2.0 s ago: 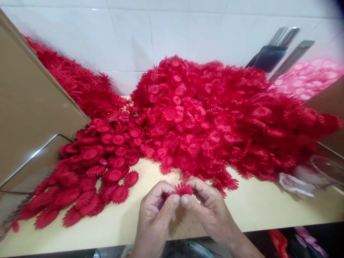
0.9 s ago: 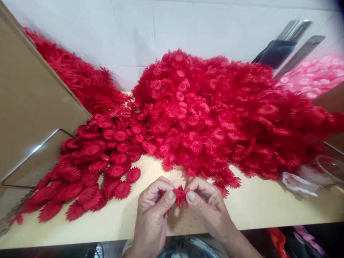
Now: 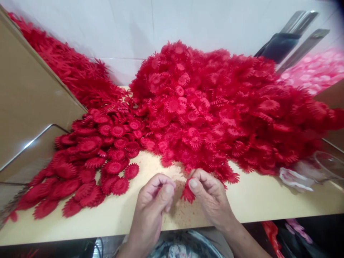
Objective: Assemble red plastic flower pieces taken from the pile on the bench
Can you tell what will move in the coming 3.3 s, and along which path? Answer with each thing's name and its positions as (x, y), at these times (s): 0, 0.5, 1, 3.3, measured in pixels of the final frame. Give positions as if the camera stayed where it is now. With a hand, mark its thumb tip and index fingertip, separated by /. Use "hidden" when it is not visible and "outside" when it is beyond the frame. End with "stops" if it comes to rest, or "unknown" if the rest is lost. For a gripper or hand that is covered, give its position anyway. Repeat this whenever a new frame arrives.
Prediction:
red plastic flower piece: (188, 192) (195, 183) (182, 191) hidden
red plastic flower piece: (149, 184) (147, 184) (167, 192) hidden
left hand: (173, 182)/(175, 189) (152, 176)/(147, 178) (181, 189)/(178, 188) (64, 194)/(70, 184)
right hand: (190, 180)/(196, 194) (201, 175)/(200, 184) (185, 180)/(188, 190) (176, 189)/(171, 190)

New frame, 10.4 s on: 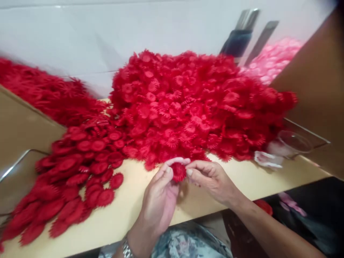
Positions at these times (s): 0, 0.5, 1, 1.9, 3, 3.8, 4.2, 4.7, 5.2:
stack of red plastic flower pieces: (178, 172) (138, 185) hidden hidden hidden hidden hidden hidden hidden
left hand: (173, 165)/(181, 158) (138, 178)/(144, 174) (122, 158)/(135, 182) (99, 154)/(115, 135) (59, 174)/(76, 146) (76, 178)/(99, 149) (81, 185)/(115, 149) (88, 178)/(119, 146) (80, 188)/(115, 150)
right hand: (188, 172)/(191, 182) (173, 179)/(171, 186) (149, 161)/(146, 166) (112, 151)/(113, 131) (55, 189)/(67, 150) (88, 177)/(94, 146) (105, 150)/(112, 125) (102, 153)/(118, 126) (94, 167)/(115, 132)

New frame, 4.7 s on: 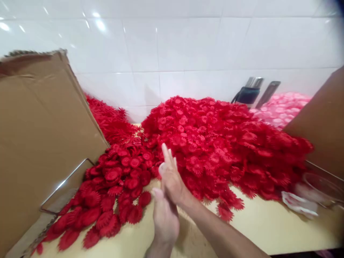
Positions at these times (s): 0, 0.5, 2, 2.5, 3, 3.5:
stack of red plastic flower pieces: hidden hidden (168, 195) (175, 198) (185, 203) (187, 208)
left hand: (147, 185)/(164, 164) (145, 191)/(164, 166) (171, 195)/(168, 181) (178, 201)/(171, 193) (186, 209)/(183, 196) (187, 216)/(179, 193)
right hand: (160, 167)/(163, 148) (160, 176)/(163, 153) (173, 197)/(168, 195) (183, 207)/(180, 198) (187, 208)/(182, 200) (192, 211)/(189, 201)

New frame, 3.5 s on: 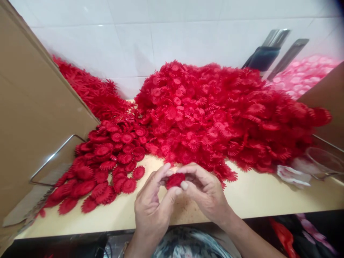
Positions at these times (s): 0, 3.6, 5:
left hand: (176, 188)/(168, 168) (128, 157)/(148, 131) (133, 157)/(154, 141)
right hand: (182, 184)/(178, 175) (139, 160)/(150, 126) (128, 164)/(137, 135)

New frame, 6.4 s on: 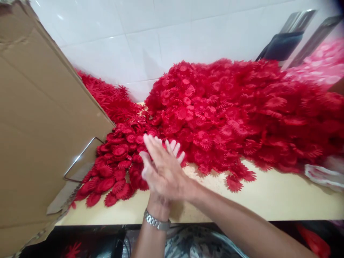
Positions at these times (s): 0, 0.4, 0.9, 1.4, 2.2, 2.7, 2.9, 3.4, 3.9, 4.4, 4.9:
stack of red plastic flower pieces: (166, 167) (163, 167) (162, 170) hidden hidden (163, 172) hidden hidden hidden (169, 169) (172, 178)
left hand: (143, 159)/(153, 142) (158, 155)/(162, 147) (159, 160)/(161, 152) (139, 160)/(152, 142) (150, 155)/(162, 141) (152, 156)/(158, 152) (142, 155)/(154, 143) (142, 157)/(162, 149) (144, 157)/(163, 152) (160, 163)/(167, 157) (178, 176)/(176, 167)
right hand: (138, 170)/(143, 138) (164, 148)/(155, 138) (163, 189)/(160, 163) (137, 165)/(135, 148) (156, 149)/(155, 134) unknown

